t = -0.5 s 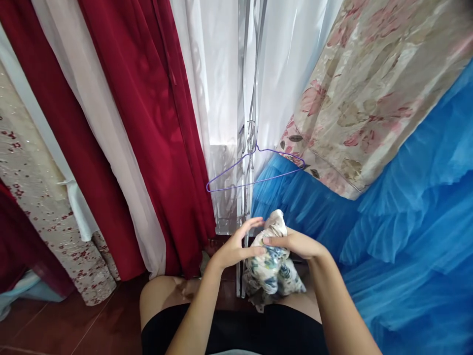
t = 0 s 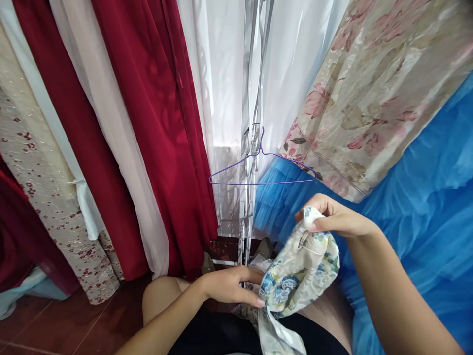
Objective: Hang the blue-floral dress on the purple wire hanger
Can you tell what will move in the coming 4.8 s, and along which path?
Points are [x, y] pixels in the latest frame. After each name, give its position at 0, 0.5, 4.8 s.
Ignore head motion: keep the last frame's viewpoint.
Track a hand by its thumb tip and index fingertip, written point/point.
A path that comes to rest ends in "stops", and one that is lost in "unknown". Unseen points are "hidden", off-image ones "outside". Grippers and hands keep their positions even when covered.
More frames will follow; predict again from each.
blue-floral dress: [296, 276] [259, 238] [244, 227]
left hand: [269, 307]/[277, 304] [218, 245]/[213, 245] unknown
right hand: [304, 231]/[309, 236] [285, 181]/[286, 188] [264, 233]/[262, 239]

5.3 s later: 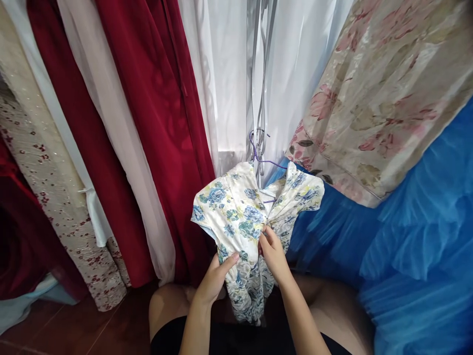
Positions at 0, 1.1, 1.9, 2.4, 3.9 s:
blue-floral dress: [250, 227] [256, 228] [247, 222] [274, 233] [309, 248]
left hand: [236, 252]/[235, 240] [259, 259]/[264, 260] [196, 170]/[198, 173] [230, 228]/[229, 232] [260, 250]/[244, 262]
right hand: [258, 231]/[260, 238] [260, 176]/[262, 179] [258, 205]/[265, 211] [296, 241]/[296, 249] unknown

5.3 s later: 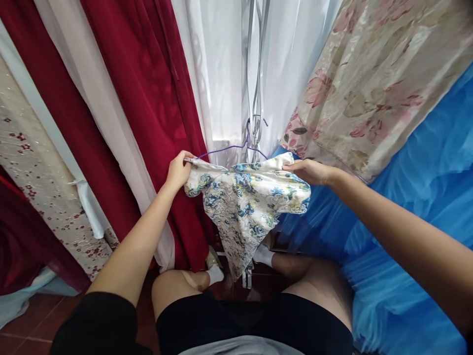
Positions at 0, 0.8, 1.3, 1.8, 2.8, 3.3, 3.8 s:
blue-floral dress: [244, 205] [254, 207] [175, 272] [260, 209] [263, 216] [258, 211] hidden
purple wire hanger: [244, 154] [230, 145] [194, 194] [269, 139] [259, 159] stops
left hand: [190, 163]/[195, 159] [212, 152]/[206, 163] [240, 152]/[247, 183] [208, 181]/[220, 181] unknown
right hand: [282, 168]/[275, 167] [306, 128]/[281, 140] [264, 196]/[259, 201] [328, 161]/[325, 166] [325, 175]/[324, 178] [251, 218]/[256, 226] unknown

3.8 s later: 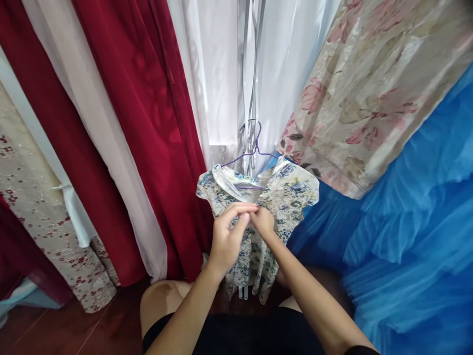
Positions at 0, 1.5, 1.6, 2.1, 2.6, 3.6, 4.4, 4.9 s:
blue-floral dress: hidden [256, 224] [260, 221] [261, 221] [268, 224] [274, 287] [246, 239] [241, 227]
left hand: [249, 218]/[260, 214] [261, 249]/[266, 251] [262, 233]/[264, 236] [248, 161]/[249, 164] [208, 204]/[205, 207] [267, 241]/[275, 234] [204, 208]/[200, 203] [222, 171]/[225, 166]

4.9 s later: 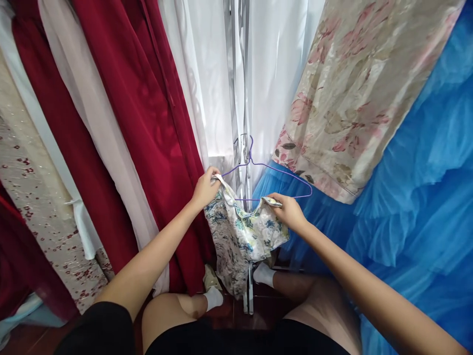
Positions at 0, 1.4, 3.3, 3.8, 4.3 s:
blue-floral dress: [238, 235] [248, 243] hidden [244, 249] [239, 250]
purple wire hanger: [255, 177] [248, 172] hidden hidden [239, 180]
left hand: [219, 181]/[221, 177] [196, 194]/[199, 199] unknown
right hand: [273, 204]/[267, 199] [309, 180]/[290, 191] unknown

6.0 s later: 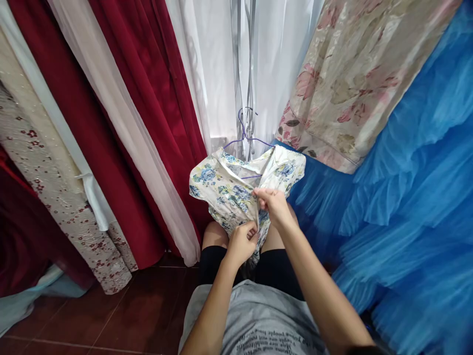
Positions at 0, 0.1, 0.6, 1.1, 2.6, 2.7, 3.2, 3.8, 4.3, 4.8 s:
blue-floral dress: [245, 199] [247, 200] [248, 204] [239, 197] [250, 207] [248, 208] [247, 202] [259, 196] [206, 243] [259, 195]
purple wire hanger: [245, 148] [245, 148] [245, 148] [245, 148] [245, 148] [245, 148] [240, 143] [238, 133] [208, 176] [267, 127]
left hand: [257, 235]/[257, 237] [263, 242]/[264, 244] [242, 167]/[246, 160] unknown
right hand: [254, 190]/[258, 199] [255, 168]/[258, 173] [253, 156]/[255, 162] [242, 184]/[245, 191] unknown

